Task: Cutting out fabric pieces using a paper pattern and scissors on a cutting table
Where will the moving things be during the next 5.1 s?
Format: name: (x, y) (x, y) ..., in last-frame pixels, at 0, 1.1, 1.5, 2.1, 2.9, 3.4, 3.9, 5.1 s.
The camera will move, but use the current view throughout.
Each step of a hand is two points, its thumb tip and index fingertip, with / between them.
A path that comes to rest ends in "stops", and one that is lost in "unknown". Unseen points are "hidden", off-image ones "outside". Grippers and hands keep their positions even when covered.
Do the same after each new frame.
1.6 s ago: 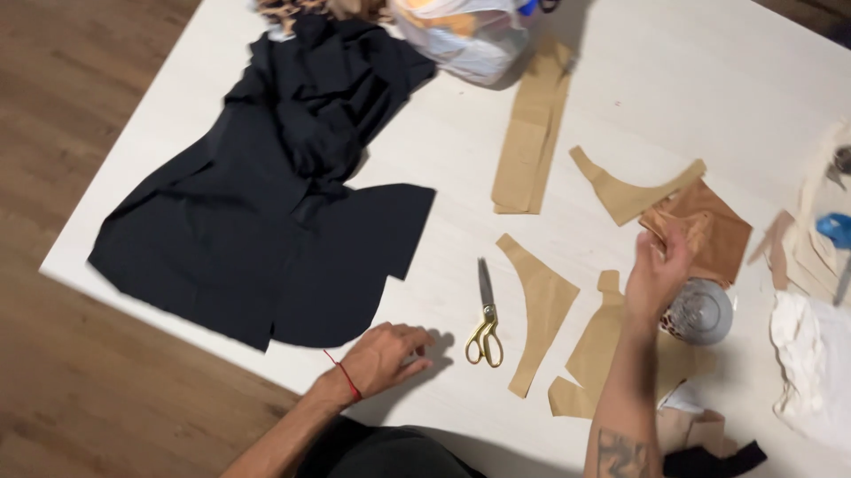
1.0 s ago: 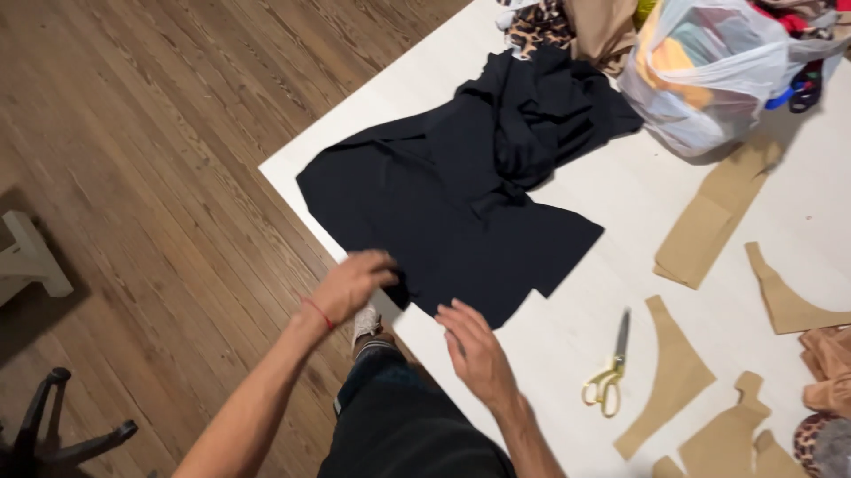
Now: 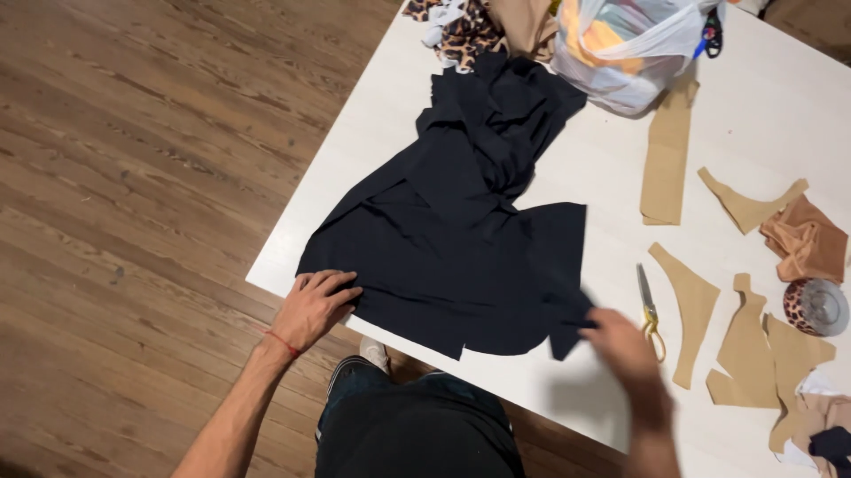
black fabric: (452, 226) (488, 243) (501, 249) (501, 242) (500, 224) (498, 228) (484, 223) (497, 222)
left hand: (354, 307)/(360, 294) (406, 239)/(372, 196) (353, 185)/(359, 191) (395, 350)/(394, 317) (395, 277)/(400, 222) (346, 307)/(309, 268) (369, 317)/(351, 295) (373, 325)/(361, 288)
right hand: (586, 331)/(591, 320) (491, 374)/(502, 338) (515, 354)/(548, 302) (547, 391)/(571, 356) (573, 310)/(598, 288) (522, 312)/(525, 295) (521, 312)/(524, 297) (563, 327)/(584, 309)

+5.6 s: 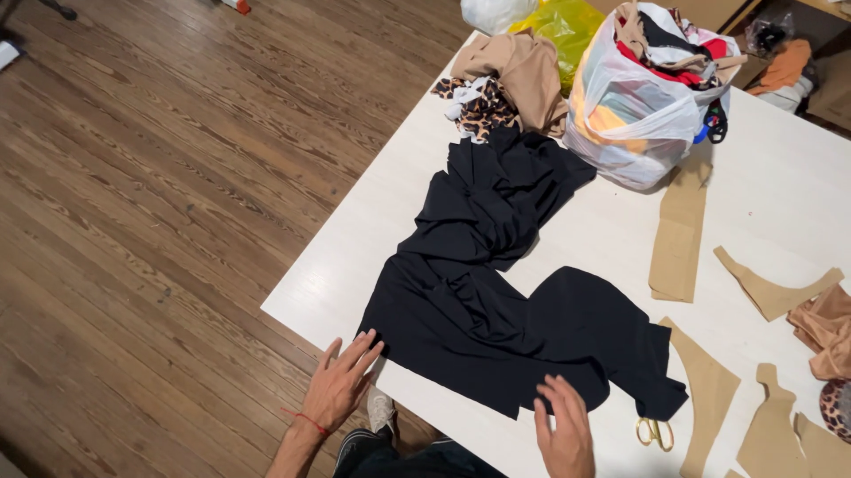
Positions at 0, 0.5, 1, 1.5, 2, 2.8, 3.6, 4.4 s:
black fabric: (485, 285) (487, 287) (495, 294) (495, 279) (494, 268) (487, 264) (497, 262) (496, 258)
left hand: (371, 372)/(381, 342) (402, 308)/(404, 297) (423, 340)/(426, 302) (451, 264)/(440, 242) (417, 252)/(414, 235) (348, 333)/(350, 327) (372, 290)/(373, 275) (434, 353)/(434, 313)
right hand: (538, 401)/(538, 386) (511, 326)/(493, 311) (507, 308)/(532, 283) (495, 304)/(521, 270) (524, 298)/(548, 273) (499, 414)/(499, 408) (519, 340)/(526, 324) (478, 381)/(500, 350)

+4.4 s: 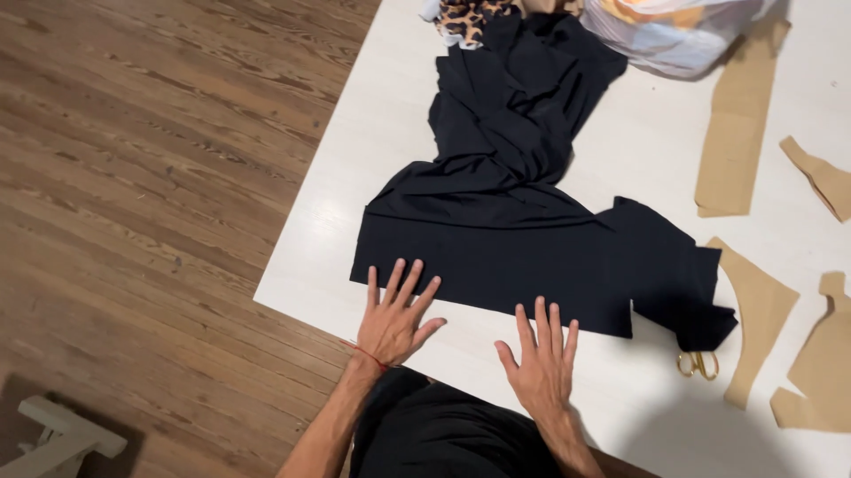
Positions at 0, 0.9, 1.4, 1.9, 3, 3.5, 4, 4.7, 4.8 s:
rectangular brown paper pattern strip: (737, 126) (737, 126) (737, 126) (750, 126) (613, 309) (646, 278) (591, 356) outside outside
left hand: (446, 321)/(440, 278) (340, 314)/(263, 266) (155, 291)/(8, 260) (381, 339)/(303, 314) (625, 363)/(620, 356) (573, 327)/(575, 337) (505, 360)/(490, 321) outside/(669, 429) outside/(721, 451)
right hand: (498, 341)/(520, 306) (602, 381)/(715, 337) outside (743, 193)/(763, 190) (611, 324)/(602, 322) (750, 267)/(757, 254) (700, 367)/(699, 331) outside outside

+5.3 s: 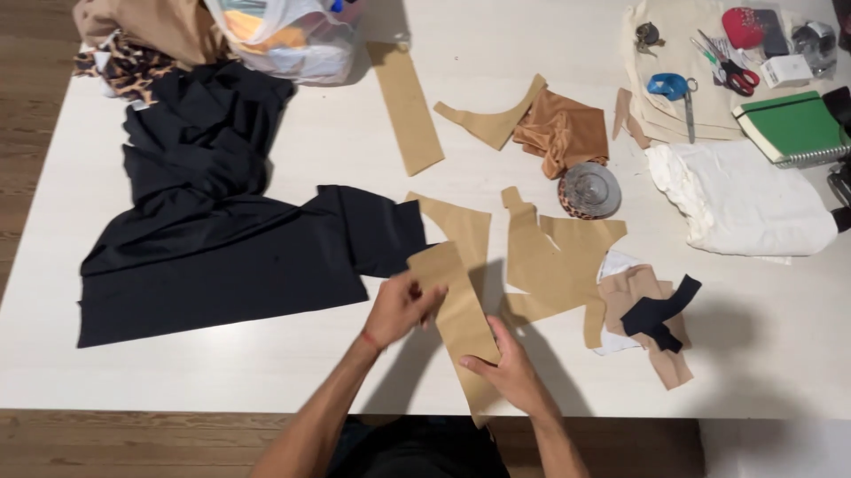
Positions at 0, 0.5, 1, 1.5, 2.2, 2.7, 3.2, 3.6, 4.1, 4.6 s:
rectangular brown paper pattern strip: (461, 325) (493, 294) (429, 340) (431, 352) (432, 361) (462, 367) (462, 367) (462, 367) (462, 367) (496, 372)
wide curved paper pattern piece: (543, 263) (543, 263) (543, 263) (520, 273) (517, 278) (508, 284) (489, 309) (496, 317) (524, 297) (535, 305)
left hand: (444, 286)/(424, 306) (470, 228)/(457, 230) (352, 331)/(352, 340) (382, 336)/(365, 316) (481, 399)/(494, 375) (474, 342)/(443, 318) (427, 342)/(421, 331) (432, 364)/(410, 340) (464, 382)/(438, 363) (473, 380)/(467, 376)
right hand: (461, 357)/(475, 316) (500, 351)/(526, 321) (506, 334)/(512, 317) (533, 331)/(533, 301) (518, 341)/(503, 323) (557, 354)/(547, 335) (513, 357)/(518, 334) (524, 354)/(535, 325) (537, 332)/(544, 321) (551, 342)/(550, 333)

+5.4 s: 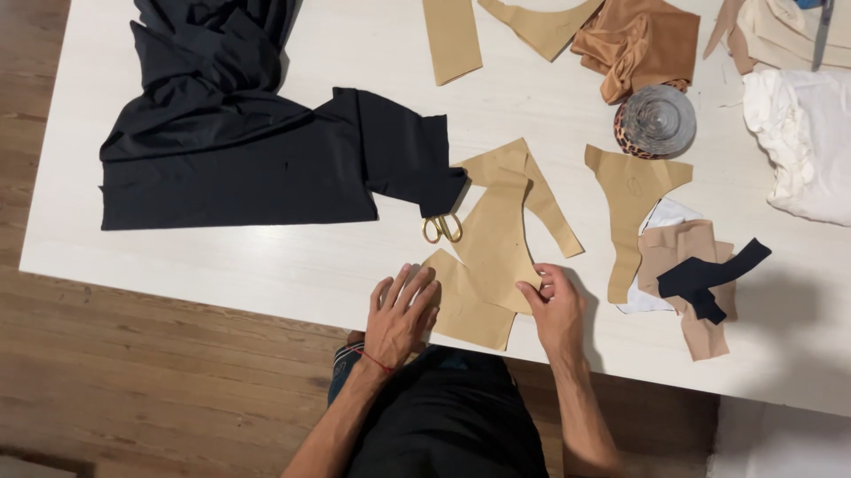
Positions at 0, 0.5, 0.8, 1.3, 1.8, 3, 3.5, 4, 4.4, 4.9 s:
rectangular brown paper pattern strip: (463, 319) (466, 321) (466, 322) (465, 324) (455, 333) (205, 203) (168, 208) (162, 201) (145, 197) (150, 197)
left hand: (437, 304)/(439, 282) (445, 308)/(432, 279) (447, 309)/(417, 270) (454, 323)/(429, 299) (438, 350)/(447, 333) (89, 228)/(108, 238) (137, 227)/(136, 210) (153, 225)/(151, 205) stops
right hand: (517, 283)/(537, 266) (499, 319)/(524, 290) (505, 319)/(532, 290) (506, 316)/(533, 287) (503, 323)/(509, 306) (262, 204)/(281, 169) (262, 200)/(270, 178) (250, 198)/(264, 169) (194, 251)/(188, 214) (206, 247)/(205, 212)

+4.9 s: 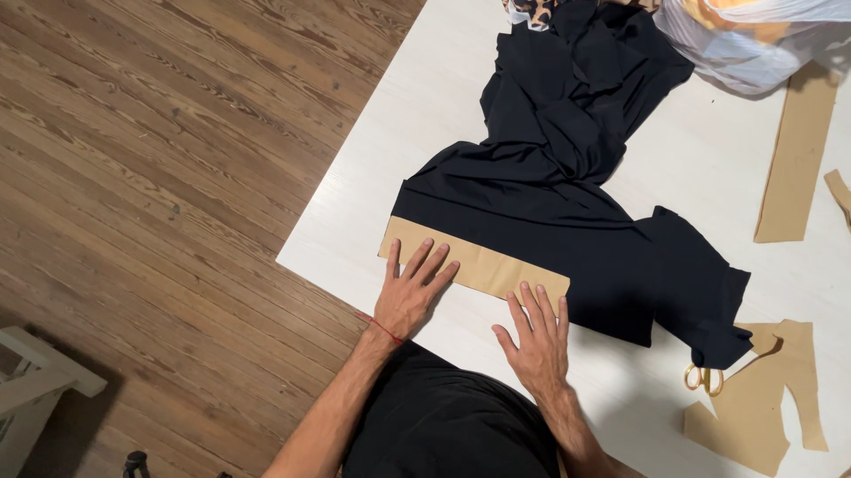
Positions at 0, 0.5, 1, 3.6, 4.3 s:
rectangular brown paper pattern strip: (473, 267) (477, 266) (476, 268) (468, 288) (468, 288)

